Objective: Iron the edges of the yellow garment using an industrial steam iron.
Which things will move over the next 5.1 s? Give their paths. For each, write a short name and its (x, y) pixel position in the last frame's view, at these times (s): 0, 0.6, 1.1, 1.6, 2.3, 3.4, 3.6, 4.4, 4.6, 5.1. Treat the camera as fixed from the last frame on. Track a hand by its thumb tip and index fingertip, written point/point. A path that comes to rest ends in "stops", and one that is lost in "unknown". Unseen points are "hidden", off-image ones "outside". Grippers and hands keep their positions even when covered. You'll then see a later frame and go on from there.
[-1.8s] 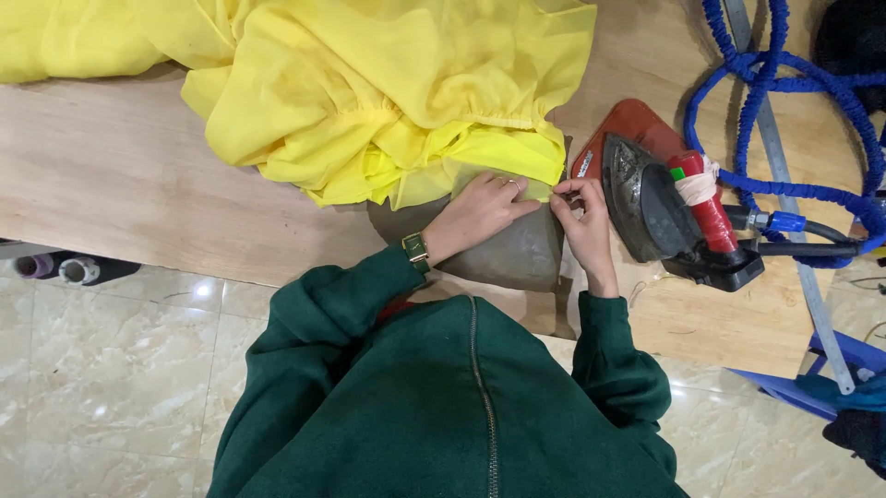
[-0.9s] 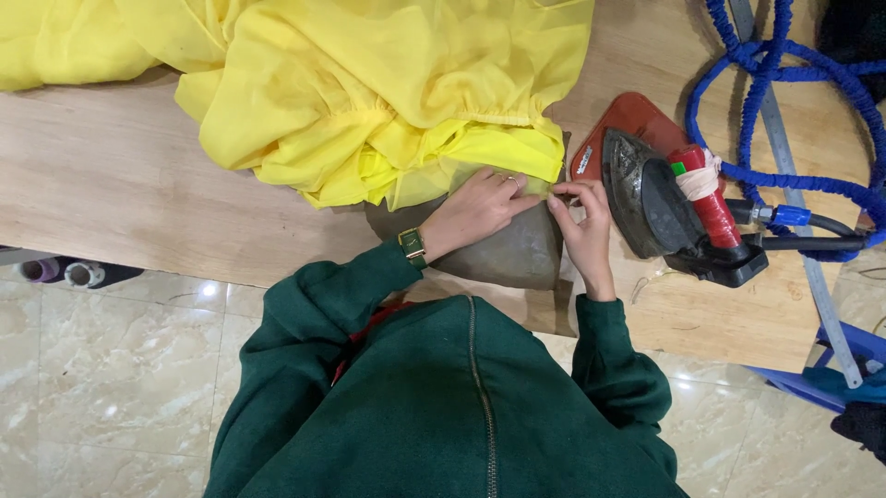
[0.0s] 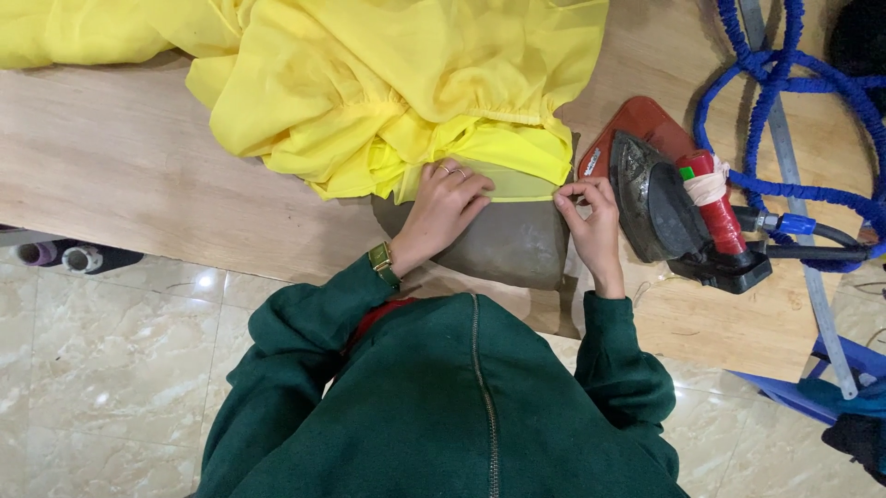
yellow chiffon garment: (386, 83) (387, 83) (387, 82) (386, 78) (381, 65) (332, 57) (355, 90) (407, 59) stops
left hand: (486, 199)/(490, 192) (489, 198)/(483, 197) (489, 204)/(482, 196) (480, 183)/(480, 178) (465, 109)/(472, 100) (318, 17)/outside (481, 55)/(522, 60) (501, 203)/(511, 196) (484, 193)/(501, 167) (485, 188)/(494, 187)
right hand: (557, 197)/(562, 193) (560, 197)/(562, 195) (558, 199)/(561, 195) (566, 174)/(571, 171) (553, 147)/(565, 105) (334, 160)/(353, 125) (367, 161)/(338, 179) (549, 176)/(565, 151) (555, 171)/(562, 156) (560, 173)/(557, 177)

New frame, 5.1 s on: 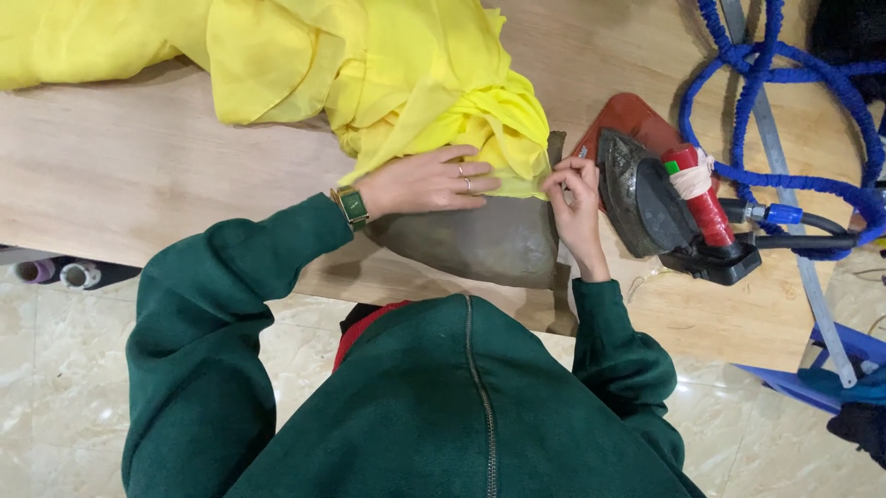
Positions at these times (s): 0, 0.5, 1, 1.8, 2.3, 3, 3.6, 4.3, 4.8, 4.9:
left hand: (476, 200)/(485, 199) (522, 192)/(496, 178) (523, 193)/(529, 194) (473, 190)/(483, 191) (469, 214)/(461, 203) (464, 201)/(471, 199) (461, 197)/(466, 194) (456, 196)/(454, 191) (467, 194)/(459, 191) (469, 202)/(459, 201)
right hand: (549, 182)/(546, 187) (553, 184)/(545, 185) (561, 187)/(558, 173) (554, 181)/(566, 169) (557, 180)/(561, 171) (556, 181)/(560, 173) (472, 228)/(470, 198) (470, 232)/(468, 199) (474, 226)/(482, 201) (477, 228)/(484, 199)

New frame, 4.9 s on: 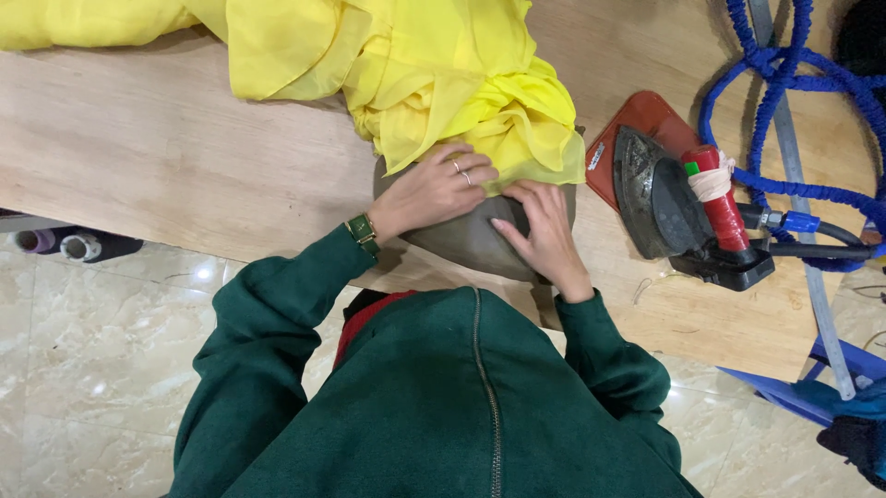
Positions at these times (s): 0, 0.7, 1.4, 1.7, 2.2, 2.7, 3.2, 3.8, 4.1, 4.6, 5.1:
steam iron with red handle: (692, 210) (692, 210) (692, 210) (692, 210) (692, 210) (690, 211) (685, 235) (617, 272) (615, 270) stops
left hand: (487, 196)/(477, 194) (491, 212)/(484, 207) (488, 211)/(482, 207) (493, 215)/(483, 211) (494, 220)/(490, 219) (495, 221)/(510, 213) (496, 232)/(508, 217) (497, 233)/(491, 223) (497, 234)/(493, 223) (487, 239)/(485, 225) (505, 211)/(496, 205)
right hand: (493, 222)/(503, 193) (567, 183)/(580, 169) (579, 175)/(590, 187) (575, 172)/(593, 167) (579, 167)/(586, 161) (678, 174)/(731, 158) (693, 208)/(718, 184) (602, 269)/(633, 237) (598, 267)/(629, 234) (586, 268)/(614, 235) (588, 265)/(617, 234)

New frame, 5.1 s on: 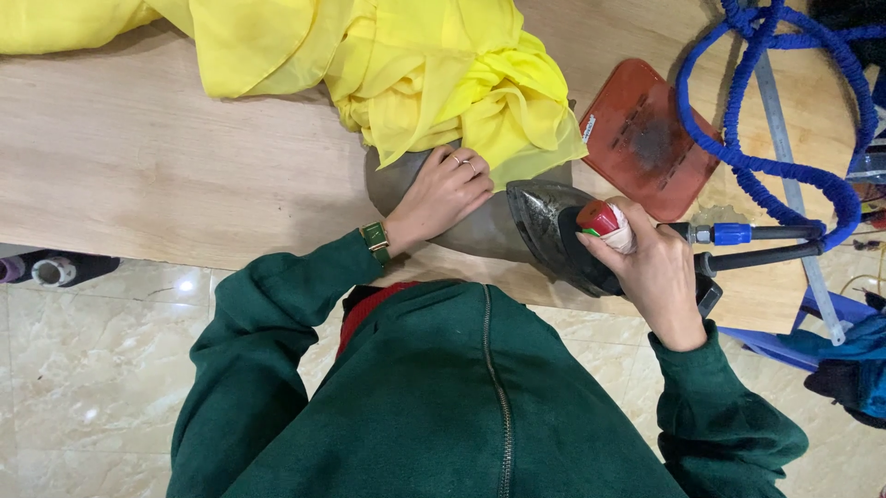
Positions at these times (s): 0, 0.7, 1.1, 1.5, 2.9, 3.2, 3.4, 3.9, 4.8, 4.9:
steam iron with red handle: (601, 241) (594, 239) (591, 238) (591, 238) (598, 239) (600, 241) (598, 240) (582, 237) (626, 247) (655, 240)
left hand: (493, 190)/(484, 185) (485, 191)/(479, 190) (481, 195)/(477, 190) (486, 201)/(480, 194) (489, 233)/(479, 195) (487, 237)/(486, 192) (487, 236)/(486, 192) (487, 228)/(482, 194) stops
right hand: (582, 238)/(609, 204) (575, 237)/(601, 202) (572, 238)/(600, 203) (573, 239)/(600, 204) (580, 236)/(609, 201) (583, 241)/(611, 206) (580, 240)/(606, 204) (564, 240)/(590, 207) (611, 232)/(646, 210) (659, 210)/(685, 200)

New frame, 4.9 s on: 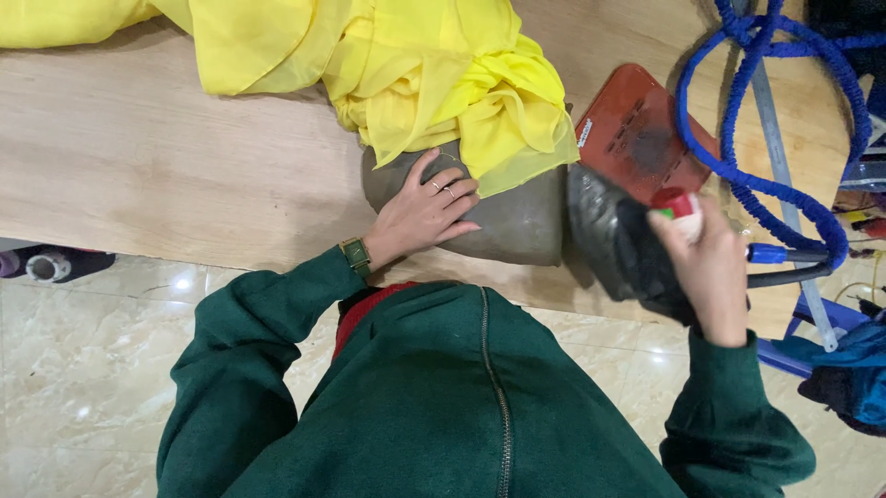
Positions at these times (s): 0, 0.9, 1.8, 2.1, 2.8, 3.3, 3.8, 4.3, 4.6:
steam iron with red handle: (649, 246) (667, 190) stops
left hand: (483, 227)/(473, 197) (483, 197)/(472, 196) (495, 213)/(489, 208) (491, 206)/(483, 199) (488, 196)/(483, 194) (489, 203)/(481, 203) (483, 200)/(472, 204) (486, 201)/(473, 205) (473, 202)/(463, 204)
right hand: (653, 217)/(679, 208) (571, 178)/(573, 160) (540, 179)/(538, 165) (555, 173)/(554, 160) (544, 183)/(546, 172) (541, 188)/(544, 181) (539, 188)/(542, 182) (539, 193)/(544, 185) (531, 195)/(543, 187)

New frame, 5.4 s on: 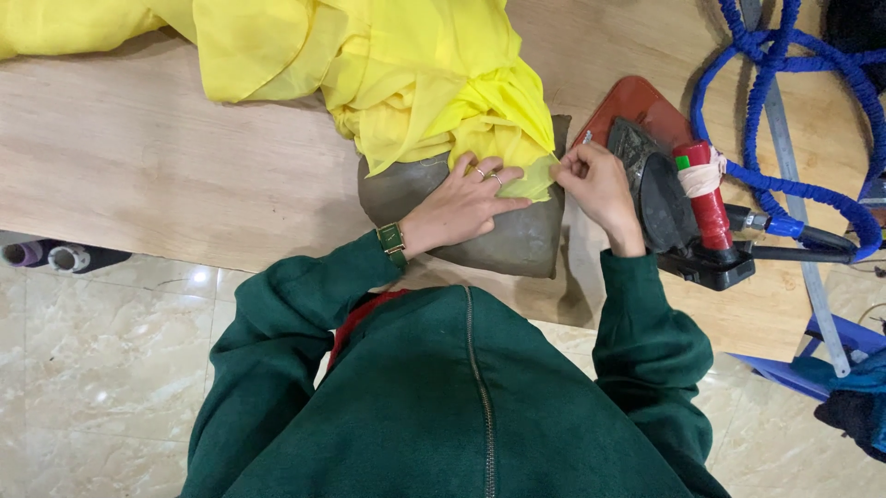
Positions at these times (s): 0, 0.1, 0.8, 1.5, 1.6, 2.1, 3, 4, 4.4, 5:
yellow chiffon garment: (386, 61) (386, 64) (387, 64) (413, 59) (419, 63) (421, 64) (422, 66) stops
left hand: (485, 212)/(522, 205) (485, 212)/(522, 205) (482, 213)/(522, 208) (480, 213)/(523, 209) (479, 215)/(524, 213) (479, 217)/(521, 218) (526, 216)/(524, 212) (526, 214)/(522, 211) (524, 214)/(522, 210) (533, 209)/(521, 207)
right hand: (555, 171)/(560, 169) (554, 175)/(560, 174) (547, 199)/(553, 183) (593, 135)/(591, 131) (587, 144)/(589, 130) (537, 219)/(540, 205) (550, 223)/(558, 213) (549, 210)/(555, 205) (546, 219)/(547, 215) (553, 213)/(552, 210)

